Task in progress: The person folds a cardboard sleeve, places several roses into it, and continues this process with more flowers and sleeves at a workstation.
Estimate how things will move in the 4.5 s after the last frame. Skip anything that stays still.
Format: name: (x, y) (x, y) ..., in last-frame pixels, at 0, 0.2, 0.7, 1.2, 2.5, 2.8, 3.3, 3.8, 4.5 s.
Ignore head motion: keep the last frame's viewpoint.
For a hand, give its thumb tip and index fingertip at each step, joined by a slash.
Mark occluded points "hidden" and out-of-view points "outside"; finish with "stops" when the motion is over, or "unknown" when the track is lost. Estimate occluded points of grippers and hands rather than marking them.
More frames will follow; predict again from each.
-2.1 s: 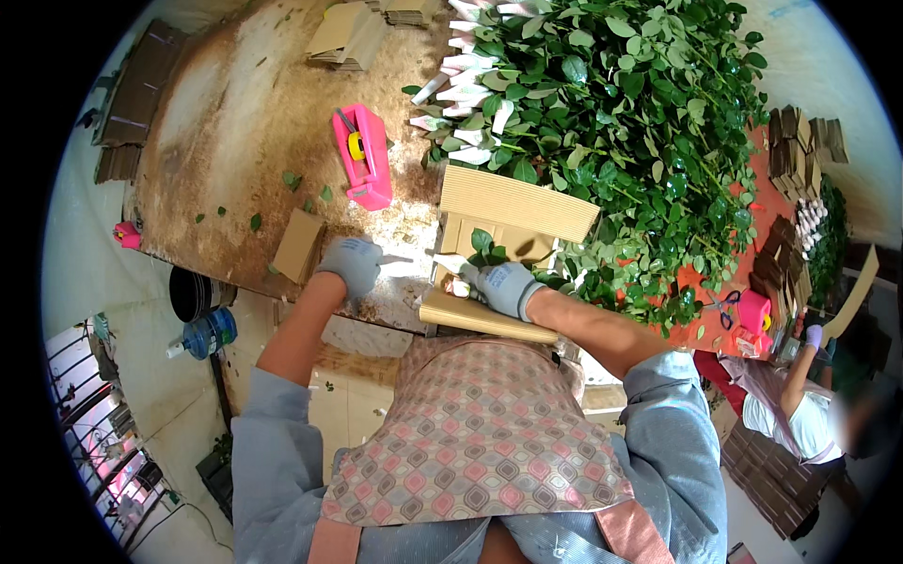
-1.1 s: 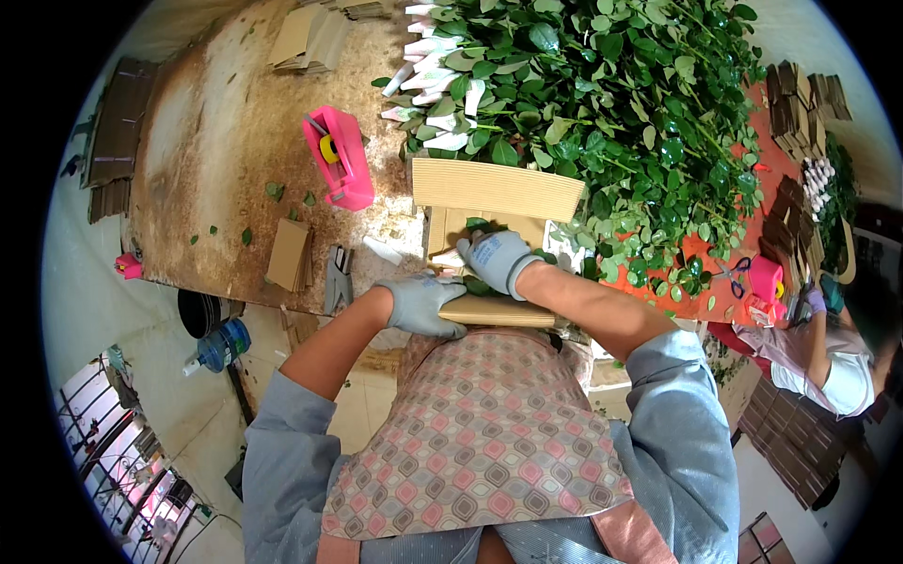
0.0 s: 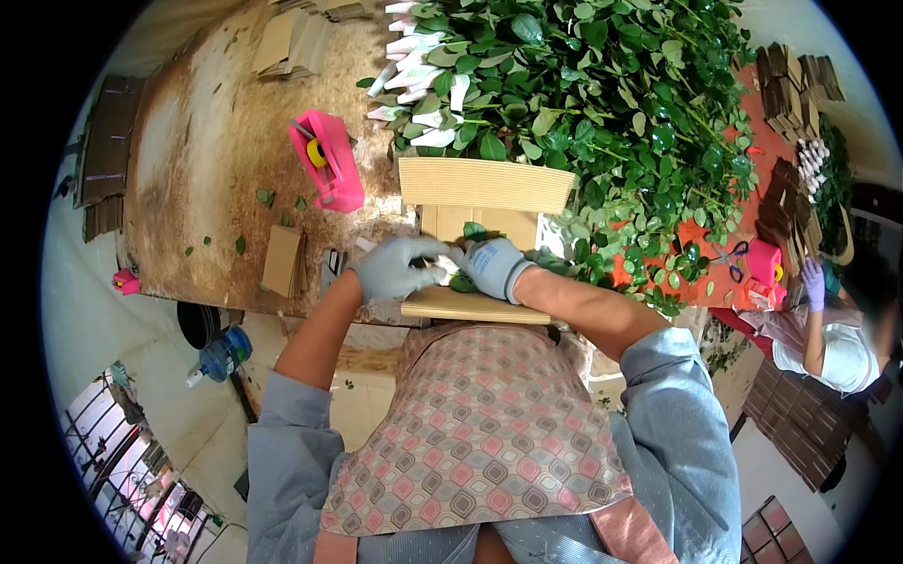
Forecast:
folded cardboard sleeve: (485, 230) (485, 230) (485, 230) (474, 228) (471, 216) (464, 219) (467, 225) (465, 229) (466, 236)
white bud net: (444, 265) (439, 265) (388, 254) (393, 244) stops
left hand: (443, 277)/(445, 257) (428, 268)/(430, 257) (390, 273)/(379, 245) (446, 332)/(456, 283) (442, 312)/(454, 266) (443, 314)/(454, 271) (445, 314)/(455, 273) (442, 318)/(452, 279) (451, 323)/(453, 283)
right hand: (468, 266)/(452, 247) (468, 265)/(451, 244) (468, 263)/(451, 244) (457, 264)/(446, 250) (558, 278)/(558, 268) (559, 265)/(558, 254) (630, 113)/(626, 104) outside outside

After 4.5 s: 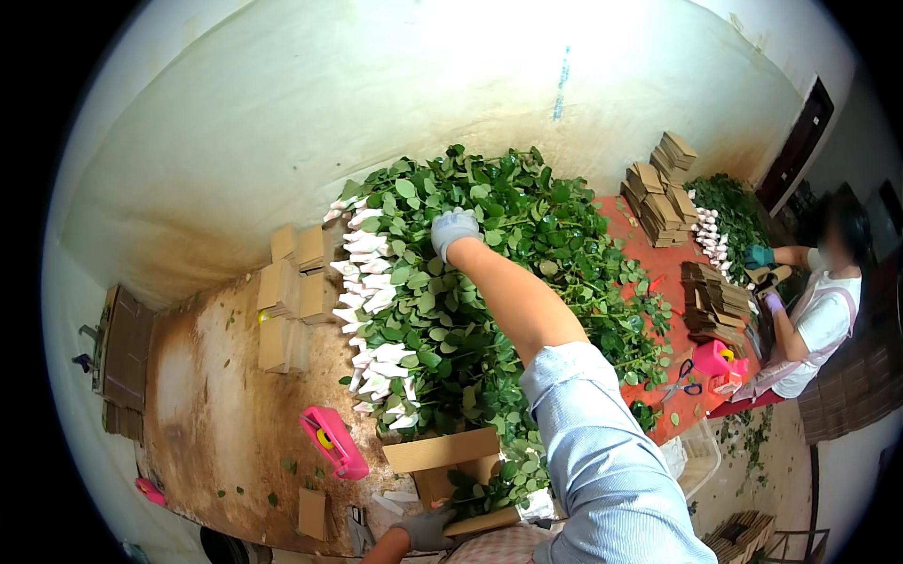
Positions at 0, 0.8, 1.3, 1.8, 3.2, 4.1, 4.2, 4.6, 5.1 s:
pink rose with leafy stem: (459, 216) (491, 251) (491, 186) (527, 99) (495, 469) (484, 485) stops
white bud net: hidden (377, 286) (368, 161) hidden (439, 489) (434, 492) (435, 491) (359, 480) (376, 477)
left hand: (459, 542)/(454, 515) (456, 535)/(459, 504) (456, 537)/(457, 507) (455, 533)/(458, 508) (455, 538)/(457, 510) (431, 498)/(426, 489) (429, 496)/(427, 489) (372, 496)/(370, 497) (435, 520)/(445, 512)
right hand: (441, 232)/(442, 226) (508, 256)/(502, 245) (512, 192)/(496, 177) (534, 119)/(520, 99) (521, 473)/(519, 468) (461, 486)/(444, 476) (462, 485)/(444, 475) (460, 486)/(444, 477) (465, 488)/(453, 477)

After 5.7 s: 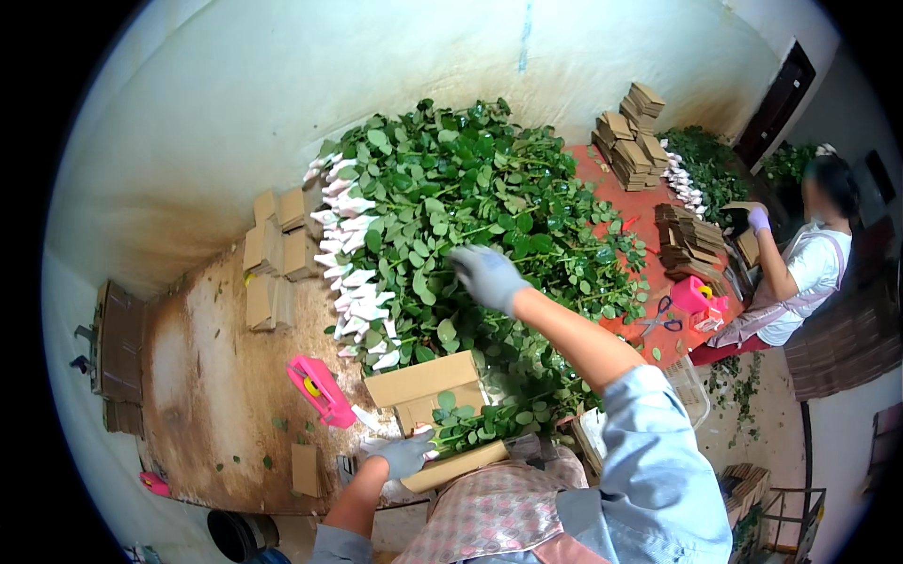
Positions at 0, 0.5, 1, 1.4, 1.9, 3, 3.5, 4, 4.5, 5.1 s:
pink rose with leafy stem: (459, 248) (452, 210) (487, 401) (471, 421) (486, 397) (465, 412) (462, 407) (463, 410) (457, 408) (453, 411)
white bud net: hidden (352, 249) (407, 420) (365, 443) (423, 413) (420, 418) (346, 432) (348, 441) stops
left hand: (425, 457)/(435, 448) (431, 453)/(440, 443) (429, 457)/(437, 445) (434, 456)/(437, 450) (428, 453)/(444, 444) (408, 423)/(412, 413) (362, 440)/(362, 439) (431, 455)/(441, 436) (428, 458)/(436, 438) (439, 453)/(445, 422)
right hand: (459, 272)/(454, 258) (447, 213)/(441, 204) (518, 396)/(509, 389) (518, 428)/(509, 418) (515, 391)/(517, 389) (429, 403)/(425, 400) (430, 404)/(424, 397) (433, 414)/(429, 406) (432, 427)/(415, 416) (420, 395)/(394, 367)

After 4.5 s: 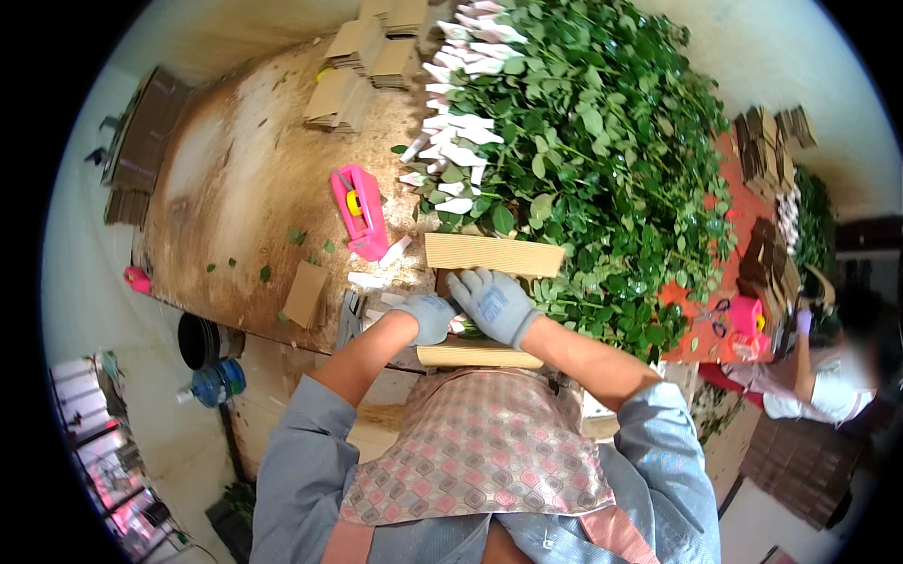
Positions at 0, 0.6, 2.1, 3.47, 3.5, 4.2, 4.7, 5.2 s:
pink rose with leafy stem: hidden hidden outside (503, 280) (504, 279) (510, 273) (500, 276) (515, 280)
white bud net: hidden hidden outside (450, 269) (450, 269) (443, 267) (409, 279) hidden
left hand: (442, 331)/(458, 311) (453, 329)/(475, 298) (443, 326)/(462, 305) (435, 286)/(444, 268) (430, 280)/(439, 263) (411, 274)/(412, 268) (450, 323)/(467, 291) (420, 294)/(428, 272)
right hand: (468, 302)/(454, 281) (471, 261)/(460, 219) (689, 14)/(679, 2) (464, 281)/(469, 265) (465, 281)/(469, 265) (479, 276)/(476, 257) (466, 279)/(468, 265) (505, 296)/(496, 276)

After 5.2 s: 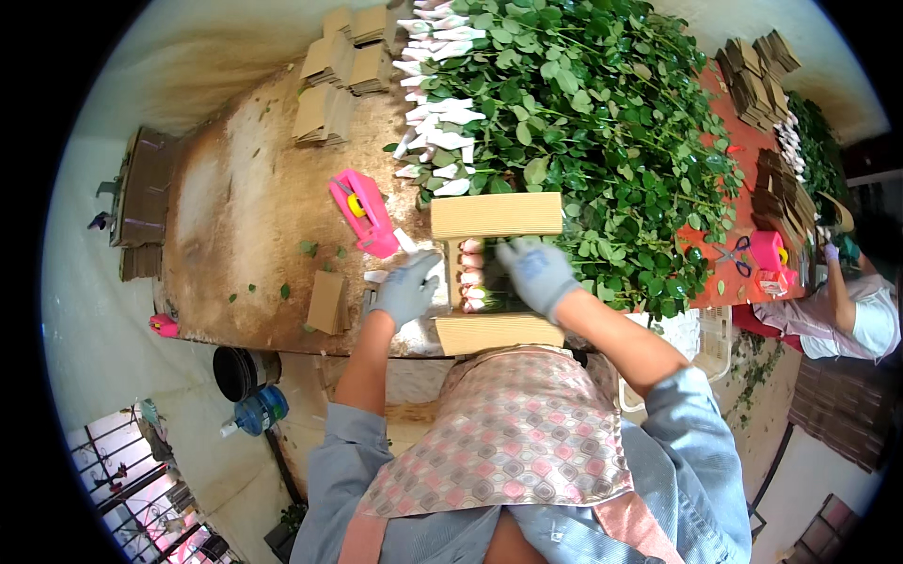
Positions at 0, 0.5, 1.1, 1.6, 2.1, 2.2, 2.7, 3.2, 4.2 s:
white bud net: (406, 243) (406, 243) (414, 244) (411, 280) hidden hidden hidden hidden hidden
left hand: (435, 278)/(440, 256) (422, 305)/(426, 269) (405, 263)/(412, 245) (399, 287)/(390, 263) (344, 417)/(352, 412) (356, 418)/(365, 413) (398, 415)/(390, 394) (395, 423)/(383, 400) (470, 396)/(475, 384)
right hand: (518, 266)/(506, 247) (554, 300)/(558, 284) (654, 353)/(657, 346) (635, 340)/(631, 341) (657, 300)/(656, 316) (658, 302)/(658, 317) (656, 299)/(656, 319) (656, 306)/(649, 319) (718, 446)/(720, 446)

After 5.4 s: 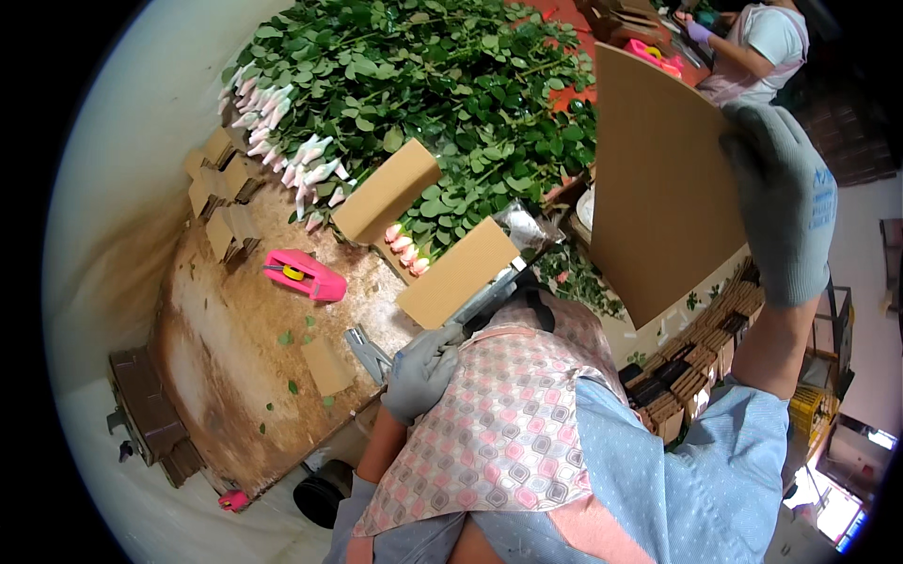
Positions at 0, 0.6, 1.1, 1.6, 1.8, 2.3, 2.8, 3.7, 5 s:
long corrugated cardboard sheet: (663, 190) (504, 129) (287, 103) (377, 136) (378, 163) (388, 148) (420, 145) (411, 202) (440, 230)
left hand: (452, 355)/(456, 333) (511, 300)/(513, 278) (265, 202)/(275, 198) (398, 275)/(398, 281) (411, 284)/(411, 288) (427, 286)/(424, 289) (434, 272)/(431, 279) (424, 272)/(414, 276) (422, 180)/(426, 214)

